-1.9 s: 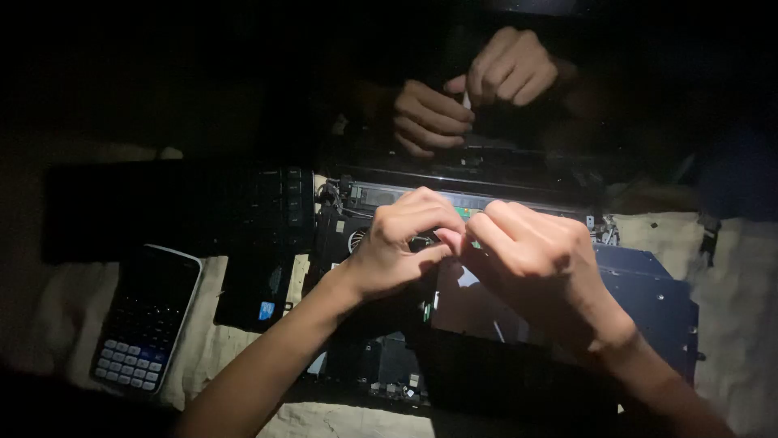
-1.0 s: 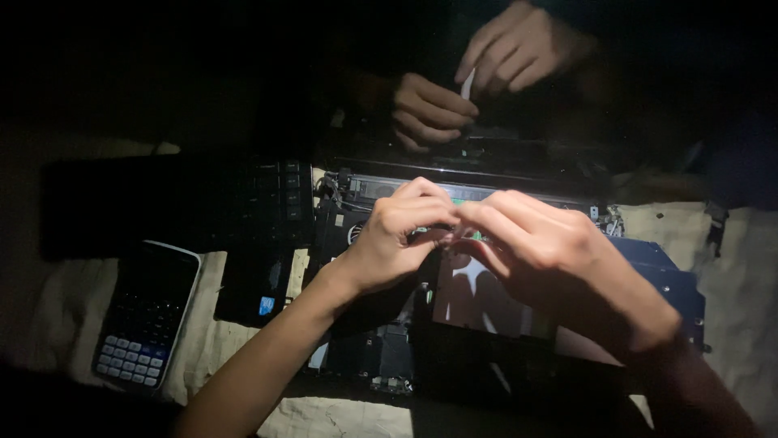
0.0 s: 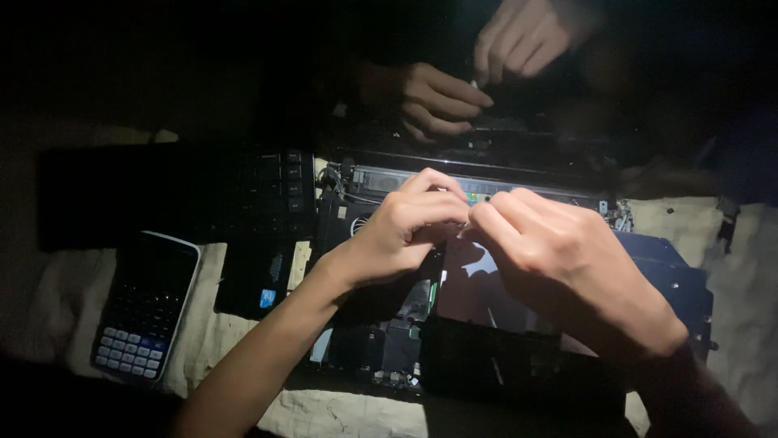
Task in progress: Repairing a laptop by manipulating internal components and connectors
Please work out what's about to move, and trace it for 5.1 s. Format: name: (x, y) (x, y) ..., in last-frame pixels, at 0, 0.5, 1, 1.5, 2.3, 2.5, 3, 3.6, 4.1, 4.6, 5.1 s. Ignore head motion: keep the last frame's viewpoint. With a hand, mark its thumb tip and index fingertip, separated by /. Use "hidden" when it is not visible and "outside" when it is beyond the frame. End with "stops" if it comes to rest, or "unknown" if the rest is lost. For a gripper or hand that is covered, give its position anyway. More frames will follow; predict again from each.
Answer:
small white screwdriver: hidden hidden (472, 233) (599, 246) (623, 205) (616, 206) (638, 200) (654, 208) (646, 203) (647, 201) (636, 203)
left hand: (440, 226)/(468, 228) (458, 230)/(468, 226) (467, 241)/(483, 214) (431, 192)/(457, 186) (437, 198)/(458, 194) stops
right hand: (508, 220)/(504, 245) (476, 210)/(491, 242) (485, 212)/(511, 242) (618, 261)/(615, 245) (634, 208)/(632, 205) (630, 209)/(627, 202) (649, 195)/(654, 210) (671, 217)/(669, 215) (665, 211)/(661, 208) (670, 212)/(667, 210) (662, 210)/(659, 213)

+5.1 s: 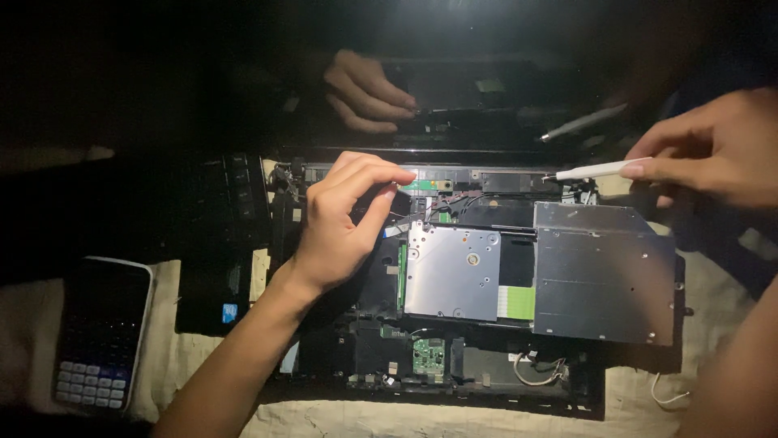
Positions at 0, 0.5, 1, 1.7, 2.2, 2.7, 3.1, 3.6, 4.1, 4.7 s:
small white screwdriver: (601, 170) (600, 182) (612, 170) (520, 222) (475, 228) (473, 239) (447, 249) (436, 245) (437, 243) (447, 241)
left hand: (393, 189)/(411, 182) (390, 190)/(410, 184) (393, 189)/(412, 185) (423, 240)/(425, 214) (430, 248)/(425, 230) (432, 252)/(418, 239) (435, 259)/(416, 244) stops
right hand: (626, 175)/(624, 178) (624, 203)/(630, 194) (627, 187)/(646, 181) (562, 243)/(560, 232) (520, 243)/(532, 235) (484, 264)/(494, 247) (457, 279)/(474, 253) (448, 265)/(463, 253) (449, 261)/(465, 251) (462, 255)/(479, 249)

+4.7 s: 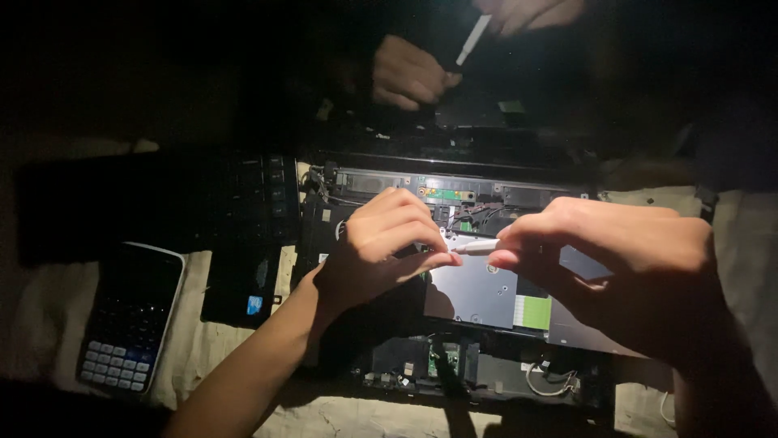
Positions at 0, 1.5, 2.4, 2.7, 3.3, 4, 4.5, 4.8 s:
small white screwdriver: (478, 246) (471, 251) (448, 257) (441, 258) (440, 259) hidden hidden hidden
left hand: (463, 261)/(442, 251) (459, 258)/(442, 249) (415, 247)/(436, 248) (407, 237)/(432, 249) (418, 254)/(438, 253) (427, 257)/(441, 257) (431, 270)/(448, 259) (433, 257)/(434, 246)
right hand: (491, 258)/(507, 254) (483, 268)/(489, 262) (453, 271)/(461, 261) (452, 274)/(455, 267) (447, 273)/(457, 266) (447, 282)/(423, 259) (443, 263)/(418, 239) (406, 243)/(457, 259)

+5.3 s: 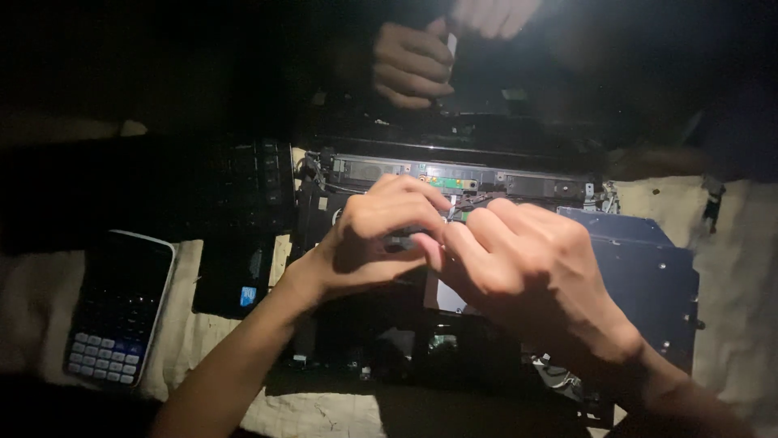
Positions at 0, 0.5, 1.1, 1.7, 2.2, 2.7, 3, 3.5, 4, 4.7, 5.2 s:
small white screwdriver: hidden hidden hidden hidden hidden hidden hidden hidden (686, 227) (577, 244) (552, 235)
left hand: (445, 246)/(440, 239) (437, 245)/(445, 240) (448, 258)/(443, 238) (447, 252)/(436, 246) (438, 259)/(451, 228) (436, 250)/(438, 243) (443, 258)/(450, 247) (440, 262)/(450, 248) (413, 211)/(431, 187) (444, 250)/(449, 205) (446, 250)/(451, 206)
right hand: (421, 240)/(472, 259) (426, 236)/(465, 257) (452, 245)/(477, 257) (478, 222)/(448, 232) (443, 252)/(471, 260) (403, 241)/(471, 265) (485, 248)/(447, 240) (445, 243)/(475, 278) (696, 220)/(695, 237) (587, 257)/(588, 245) (569, 243)/(571, 229)

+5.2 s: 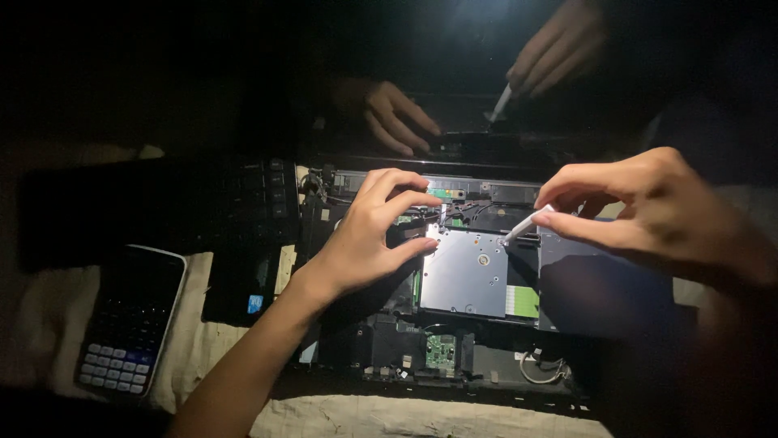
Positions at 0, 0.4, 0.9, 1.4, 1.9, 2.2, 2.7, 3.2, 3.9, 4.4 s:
small white screwdriver: (528, 224) (526, 222) (524, 224) (525, 225) (511, 233) hidden hidden hidden hidden hidden
left hand: (437, 245)/(439, 204) (436, 246)/(439, 204) (435, 245)/(439, 205) (435, 246)/(439, 205) (436, 245)/(440, 206) (438, 246)/(441, 208) (436, 244)/(439, 207) (436, 245)/(439, 208) (435, 243)/(438, 208) (491, 263)/(487, 232)
right hand: (542, 230)/(543, 218) (540, 229)/(542, 215) (542, 229)/(538, 216) (540, 233)/(541, 220) (552, 250)/(523, 237) (501, 236)/(538, 243) (495, 224)/(516, 219) (506, 249)/(509, 224) (518, 243)/(508, 232) (493, 241)/(515, 180)

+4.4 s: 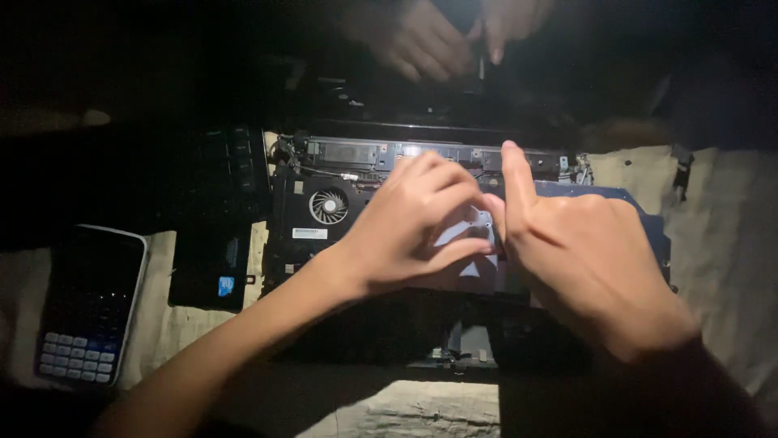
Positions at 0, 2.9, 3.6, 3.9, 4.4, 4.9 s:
small white screwdriver: hidden (506, 197) (520, 193) (526, 192) hidden hidden
left hand: (483, 240)/(479, 206) (495, 200)/(493, 204) (500, 226)/(509, 207) (497, 218)/(501, 211) (513, 221)/(511, 206) (511, 230)/(505, 210)
right hand: (486, 216)/(511, 147) (588, 183)/(637, 164) (533, 226)/(527, 222) (494, 215)/(562, 218) (504, 215)/(555, 220) (517, 204)/(541, 219)

